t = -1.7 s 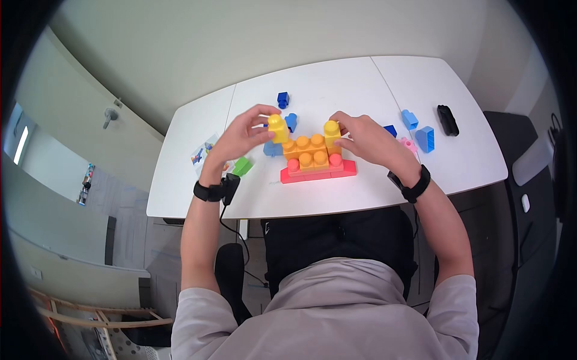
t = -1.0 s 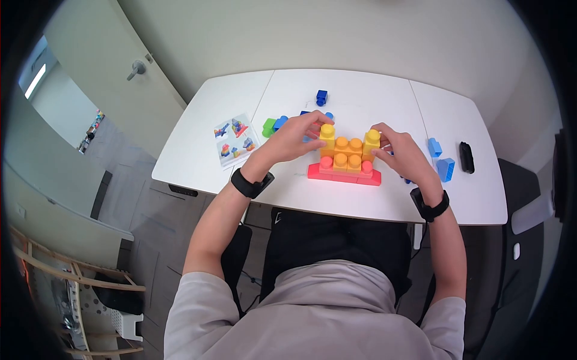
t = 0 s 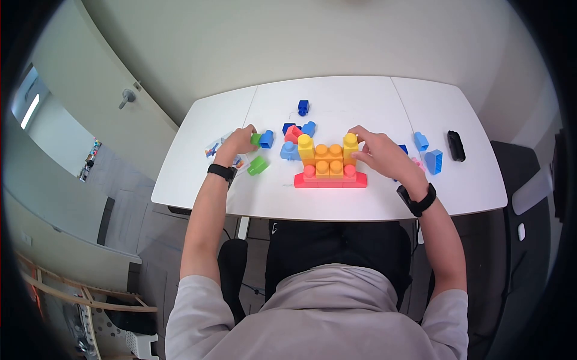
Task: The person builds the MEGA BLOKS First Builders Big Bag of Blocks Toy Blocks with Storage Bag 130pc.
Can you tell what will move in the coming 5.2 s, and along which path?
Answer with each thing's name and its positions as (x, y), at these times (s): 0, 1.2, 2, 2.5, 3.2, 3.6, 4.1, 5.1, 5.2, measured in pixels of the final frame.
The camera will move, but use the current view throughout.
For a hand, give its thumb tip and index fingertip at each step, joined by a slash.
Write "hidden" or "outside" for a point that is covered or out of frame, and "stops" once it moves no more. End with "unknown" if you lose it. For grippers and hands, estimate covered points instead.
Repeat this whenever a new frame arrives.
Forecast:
green single block: (256, 139) (349, 133) (344, 135) (346, 133) stops
green single block: (258, 166) (257, 165) (281, 119) (300, 135) stops
dark blue single block: (288, 128) (288, 128) (288, 128) (288, 128) (288, 128) (287, 122) (296, 97) (317, 142) (318, 143)
dark blue single block: (402, 148) (402, 148) (402, 148) (402, 148) (402, 148) (376, 145) (365, 99) (333, 143) (333, 143)
left hand: (256, 149)/(253, 132) (254, 165)/(251, 151) (283, 127)/(284, 105) (300, 141)/(304, 119) (280, 129)/(290, 112) (282, 127)/(291, 111) (298, 106)/(294, 79) (314, 148)/(319, 127) (313, 148)/(320, 126)
right hand: (354, 154)/(353, 136) (353, 142)/(349, 120) (350, 143)/(347, 119) (352, 143)/(347, 119) (387, 132)/(385, 120) (376, 147)/(377, 138) (369, 110)/(372, 80) (344, 149)/(336, 131) (344, 149)/(337, 132)

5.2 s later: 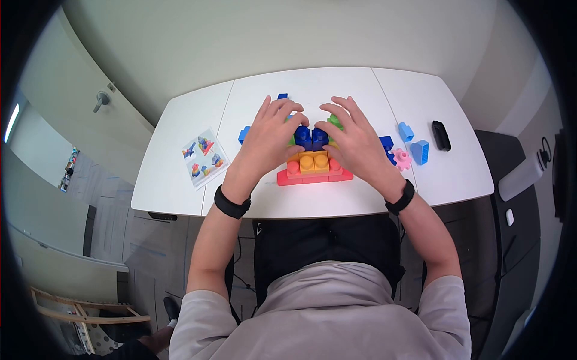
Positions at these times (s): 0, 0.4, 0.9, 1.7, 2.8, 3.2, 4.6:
dark blue single block: (386, 142) (386, 142) (386, 142) (356, 95) (319, 127) stops
dark blue single block: (283, 97) (283, 97) (283, 97) (283, 97) (283, 97) (284, 101) (303, 127)
left hand: (297, 144)/(304, 120) (291, 146)/(301, 129) (274, 132)/(281, 118) (249, 116)/(250, 105) (273, 100)/(281, 91) (281, 111)/(288, 95) (305, 118)/(300, 116)
right hand: (330, 143)/(322, 125) (329, 142)/(322, 129) (381, 123)/(381, 112) (361, 105)/(360, 74) (333, 133)/(323, 104) (334, 137)/(323, 112) (329, 133)/(323, 109)

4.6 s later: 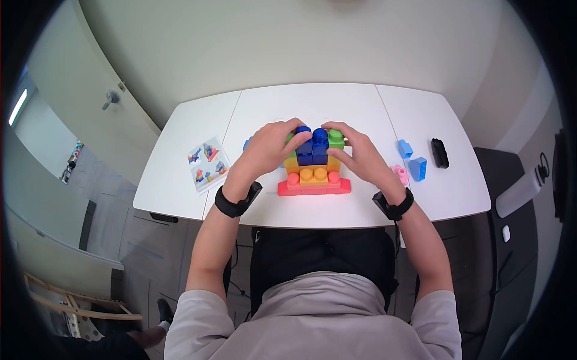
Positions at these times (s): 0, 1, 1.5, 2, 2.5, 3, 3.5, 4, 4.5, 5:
medium blue single block: (247, 143) (247, 143) (247, 143) (247, 143) (247, 143) (248, 147) (260, 114) (327, 130) stops
medium blue single block: (289, 135) (289, 135) (289, 135) (289, 135) (289, 135) (289, 135) (289, 135) (289, 135) (289, 135) (297, 100)
light blue curved block: (417, 168) (417, 168) (417, 168) (417, 168) (416, 170) (402, 133) (379, 151) stops
left hand: (307, 133)/(302, 130) (314, 163)/(317, 121) (259, 104)/(253, 80) (264, 139)/(261, 129) (257, 141)/(253, 131) (249, 139)/(246, 128) (263, 117)/(260, 101) (328, 137)/(329, 112) (292, 128)/(291, 118) (298, 101)/(298, 88)
right hand: (329, 148)/(324, 125) (329, 149)/(320, 125) (356, 137)/(357, 98) (408, 147)/(407, 130) (415, 164)/(419, 148) (403, 138)/(402, 126) (382, 153)/(380, 141) (379, 156)/(377, 144) stops

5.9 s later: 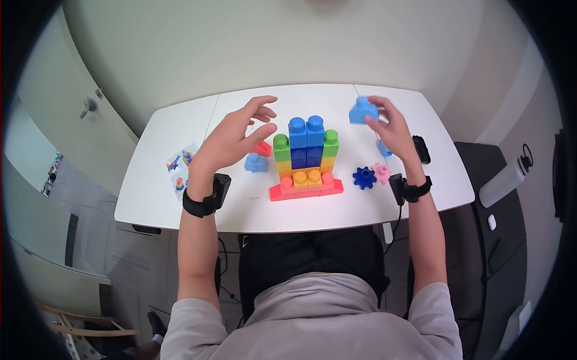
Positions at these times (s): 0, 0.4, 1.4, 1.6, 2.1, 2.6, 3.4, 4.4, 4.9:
light blue curved block: (363, 112) (307, 100) (292, 122) stops
light blue single block: (384, 148) (384, 145) (382, 137) (350, 91) (296, 100) stops
coral block with gear socket: (262, 148) (262, 148) (262, 148) (262, 148) (262, 148) (261, 144) (330, 139) (316, 176) (314, 172)
left hand: (273, 123)/(273, 96) (261, 129)/(260, 112) (266, 138)/(267, 113) (267, 140)/(268, 118) (255, 129)/(257, 116) (257, 145)/(259, 136) (300, 160)/(319, 151) (250, 155)/(252, 140) (249, 156)/(248, 147)
right hand: (365, 119)/(367, 100) (326, 110)/(330, 78) (382, 144)/(382, 126) (354, 100)/(356, 75) (308, 119)/(307, 73) (334, 142)/(350, 94) (363, 123)/(349, 104) (327, 179)/(326, 162) (328, 172)/(322, 158)

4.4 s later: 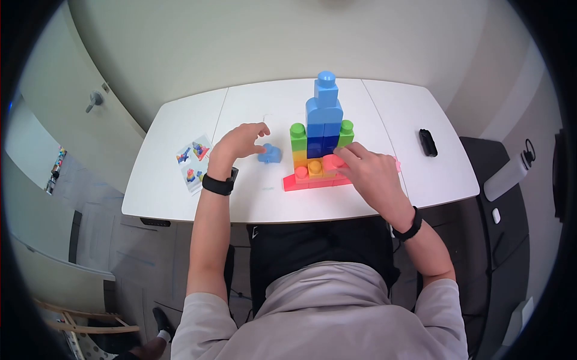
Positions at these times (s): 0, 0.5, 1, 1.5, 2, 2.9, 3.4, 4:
coral block with gear socket: (333, 165) (329, 161) (330, 154) (329, 152) (329, 147) stops
light blue block with gear socket: (270, 154) (266, 152) (291, 149) (310, 153) (309, 152) (303, 142) stops
dark blue gear: (376, 169) (376, 169) (376, 169) (376, 169) (376, 169) (336, 159) (300, 149) (299, 162)
left hand: (263, 146)/(265, 131) (262, 147)/(261, 138) (282, 146)/(281, 134) (298, 151)/(296, 141) (299, 159)/(300, 143) (350, 176)/(337, 152) (309, 164)/(300, 141) (293, 173)/(295, 152)
right hand: (342, 167)/(342, 151) (342, 162)/(337, 148) (334, 158)/(336, 142) (335, 151)/(335, 142) (382, 157)/(381, 147) (354, 174)/(352, 160) (341, 144)/(340, 131) (324, 153)/(335, 112)

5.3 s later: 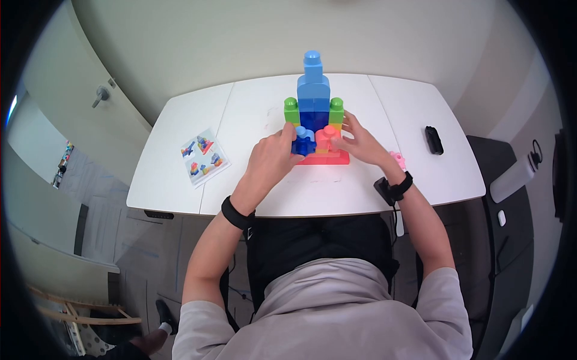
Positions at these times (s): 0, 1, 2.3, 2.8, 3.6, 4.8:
pink gear: (398, 161) (372, 136) (335, 145) stops
left hand: (300, 156)/(291, 134) (298, 139)/(281, 113) (304, 150)/(299, 116) stops
right hand: (331, 137)/(340, 110) (374, 135)/(378, 130) (333, 154)/(341, 132) stops

